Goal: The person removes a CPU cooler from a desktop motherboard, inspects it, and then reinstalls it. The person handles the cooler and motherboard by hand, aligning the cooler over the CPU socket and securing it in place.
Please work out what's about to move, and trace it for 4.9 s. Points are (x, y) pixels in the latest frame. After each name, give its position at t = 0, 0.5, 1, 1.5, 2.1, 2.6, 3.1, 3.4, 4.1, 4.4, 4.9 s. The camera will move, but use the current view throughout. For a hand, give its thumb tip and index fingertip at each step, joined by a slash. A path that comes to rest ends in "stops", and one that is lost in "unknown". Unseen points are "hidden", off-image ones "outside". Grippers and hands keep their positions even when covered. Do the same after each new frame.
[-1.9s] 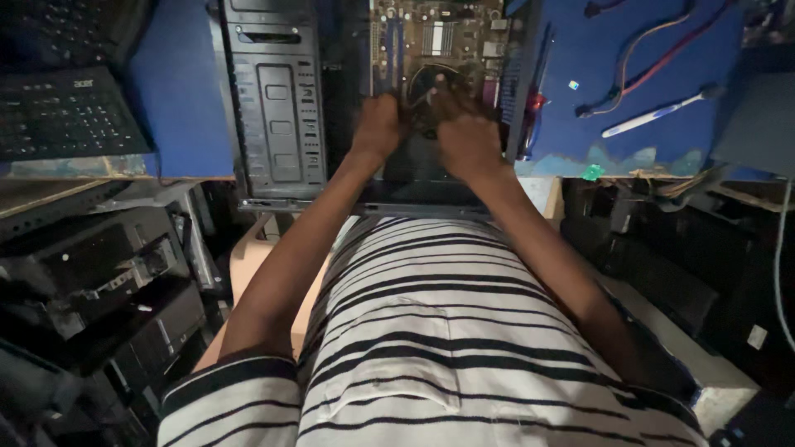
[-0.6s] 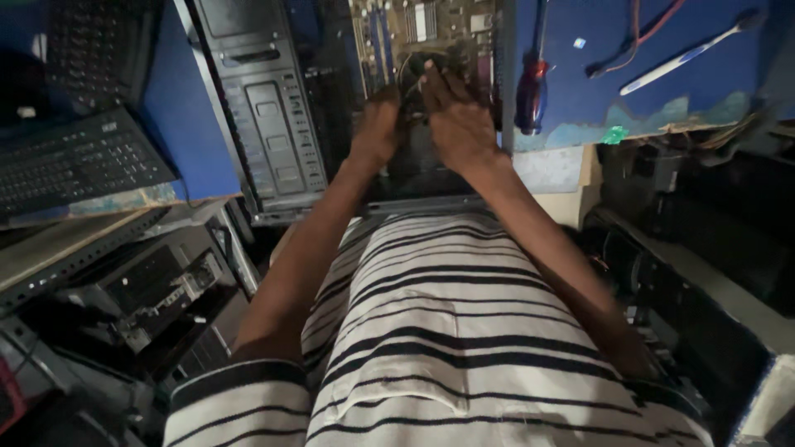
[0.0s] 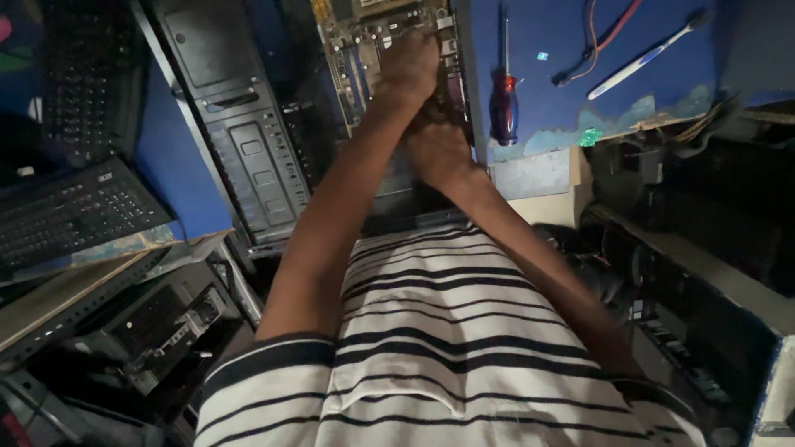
black round CPU cooler fan: (419, 112) (410, 112) (403, 111) (396, 105) (449, 90) (451, 99) (437, 98) (431, 92) (448, 89) (445, 89) (442, 84)
left hand: (424, 62)/(429, 49) (425, 53)/(430, 44) (434, 43)/(416, 40) (421, 59)/(417, 31) (480, 108)/(486, 85) (472, 132)/(469, 119) (501, 101)/(502, 96) (495, 111)/(488, 106) (462, 139)/(479, 99) (444, 126)/(472, 60) (441, 121)/(482, 53)
right hand: (418, 146)/(415, 133) (411, 146)/(400, 123) (412, 156)/(408, 140) (409, 147)/(406, 120) (616, 171)/(616, 153) (599, 225)/(598, 213) (569, 243)/(577, 229) (564, 250)/(577, 237) (579, 229)/(591, 216) (581, 142)/(599, 116) (533, 114)/(561, 84)

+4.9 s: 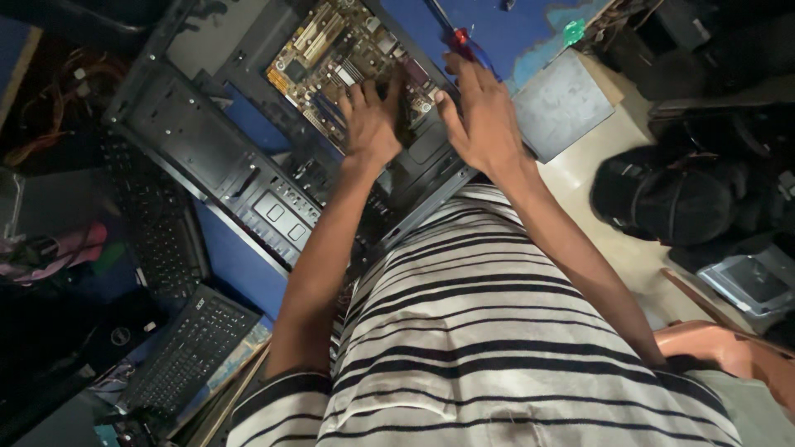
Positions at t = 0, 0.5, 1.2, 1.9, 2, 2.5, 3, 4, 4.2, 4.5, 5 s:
black round CPU cooler fan: (379, 106) (382, 102) (370, 105) (366, 100) (365, 104) (364, 107) (356, 108) (381, 95) stops
left hand: (399, 134)/(395, 62) (392, 132)/(387, 71) (393, 157)/(387, 115) (403, 160)/(388, 107) (400, 148)/(379, 93) (398, 142)/(382, 98) (395, 137)/(381, 99) (344, 93)/(344, 74) (350, 102)/(355, 81) (357, 98)/(355, 81) (348, 105)/(352, 99)
right hand: (442, 94)/(451, 55) (446, 90)/(456, 50) (397, 71)/(399, 65) (392, 69)/(377, 61) (377, 71)/(367, 63) (386, 67)/(377, 62) (384, 78)/(371, 72) (396, 123)/(363, 105) (400, 125)/(365, 105) (399, 122)/(366, 98) (400, 130)/(372, 111)

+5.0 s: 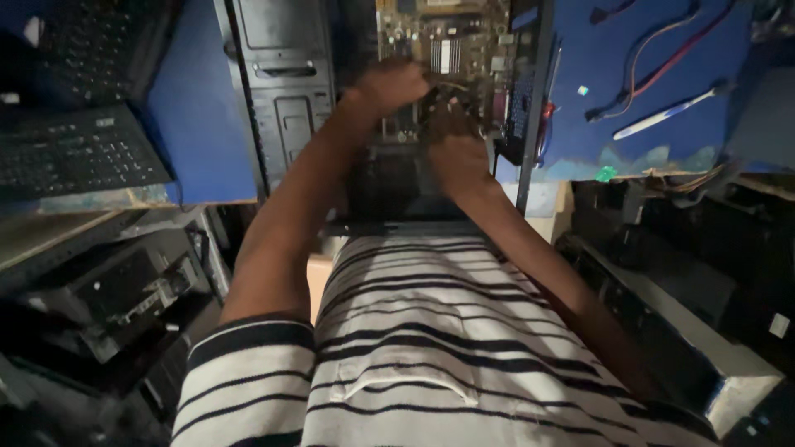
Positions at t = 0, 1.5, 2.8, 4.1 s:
black round CPU cooler fan: (448, 109) (424, 112) (423, 115) (411, 109)
left hand: (412, 90)/(417, 88) (444, 86)/(460, 70) (435, 85)/(449, 71) (386, 133)/(384, 128)
right hand: (441, 149)/(434, 117) (413, 157)/(448, 107) (429, 153)/(446, 110) (423, 152)/(432, 104)

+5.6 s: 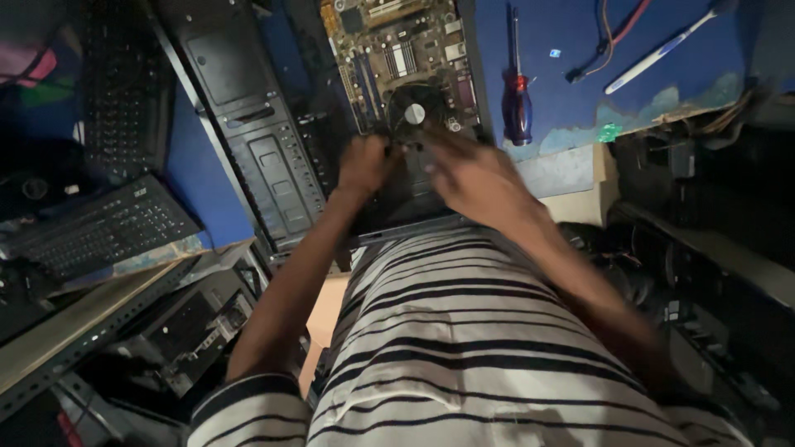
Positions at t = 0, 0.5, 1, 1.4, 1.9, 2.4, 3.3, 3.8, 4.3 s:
black round CPU cooler fan: (414, 113) (433, 98) (435, 100) (430, 100) (419, 100) (436, 85) (435, 79) (442, 84) (439, 87)
left hand: (400, 150)/(388, 149) (451, 133)/(461, 127) (461, 140)/(463, 136) (461, 134)/(460, 138) (480, 122)/(489, 102) (459, 120)/(460, 86) (445, 123)/(461, 64) (446, 117)/(443, 39) (445, 120)/(452, 55)
right hand: (445, 173)/(430, 132) (621, 160)/(623, 137) (609, 165)/(618, 138) (608, 170)/(621, 140) (608, 190)/(626, 161) (608, 193)/(626, 161) (593, 181)/(612, 148) (581, 172)/(600, 146) (583, 171)/(599, 142)

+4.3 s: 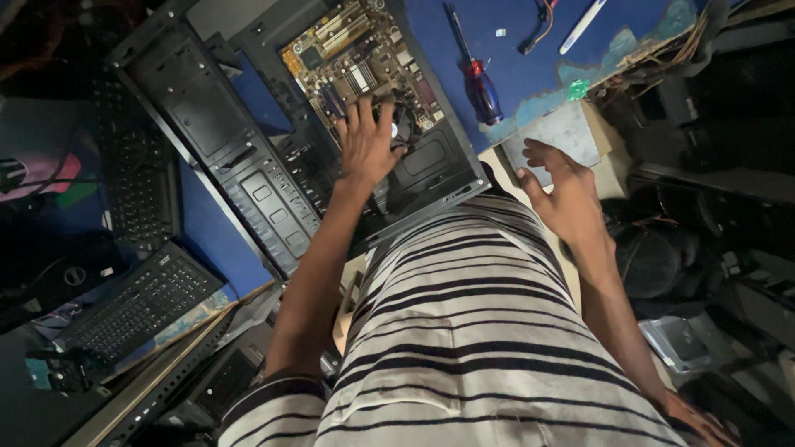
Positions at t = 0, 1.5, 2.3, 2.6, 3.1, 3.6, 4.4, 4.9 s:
black round CPU cooler fan: (386, 125) (395, 111) (387, 106) (392, 106) (390, 106) (376, 106) (398, 103) (399, 105)
left hand: (401, 152)/(389, 96) (399, 150)/(393, 105) (396, 143)/(387, 102) (399, 141)/(385, 103) (396, 136)/(381, 102) (374, 129)/(356, 99) (384, 99)/(370, 95) (381, 98)/(369, 96)
right hand: (523, 170)/(531, 141) (425, 79)/(427, 71) (404, 79)/(391, 74) (410, 77)/(403, 70) (410, 76)/(404, 65) (408, 73)/(402, 62) (400, 76)/(393, 64) (407, 80)/(399, 65)

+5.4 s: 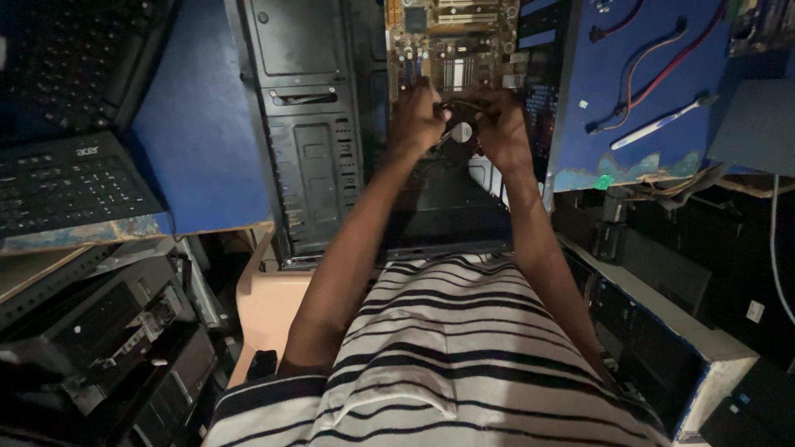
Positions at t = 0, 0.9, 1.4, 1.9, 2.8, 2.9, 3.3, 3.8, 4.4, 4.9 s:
black round CPU cooler fan: (461, 129) (457, 129) (442, 122) (417, 134) (404, 133) (399, 132) (408, 129) (434, 131) stops
left hand: (450, 112)/(437, 101) (461, 118)/(465, 99) (451, 107)/(468, 85) (437, 102)/(451, 89) (423, 102)/(433, 112) (420, 98)/(421, 102) (420, 94)/(428, 99) (431, 158)/(451, 115) (434, 151)/(445, 122) (459, 113)/(454, 96)
right hand: (482, 115)/(485, 99) (564, 189)/(569, 168) (539, 196)/(547, 183) (539, 220)/(553, 205) (558, 260)/(568, 251) (556, 262)/(568, 253) (558, 263)/(564, 255) (554, 258)/(563, 250) (553, 254)/(564, 245) (543, 252)/(552, 241)

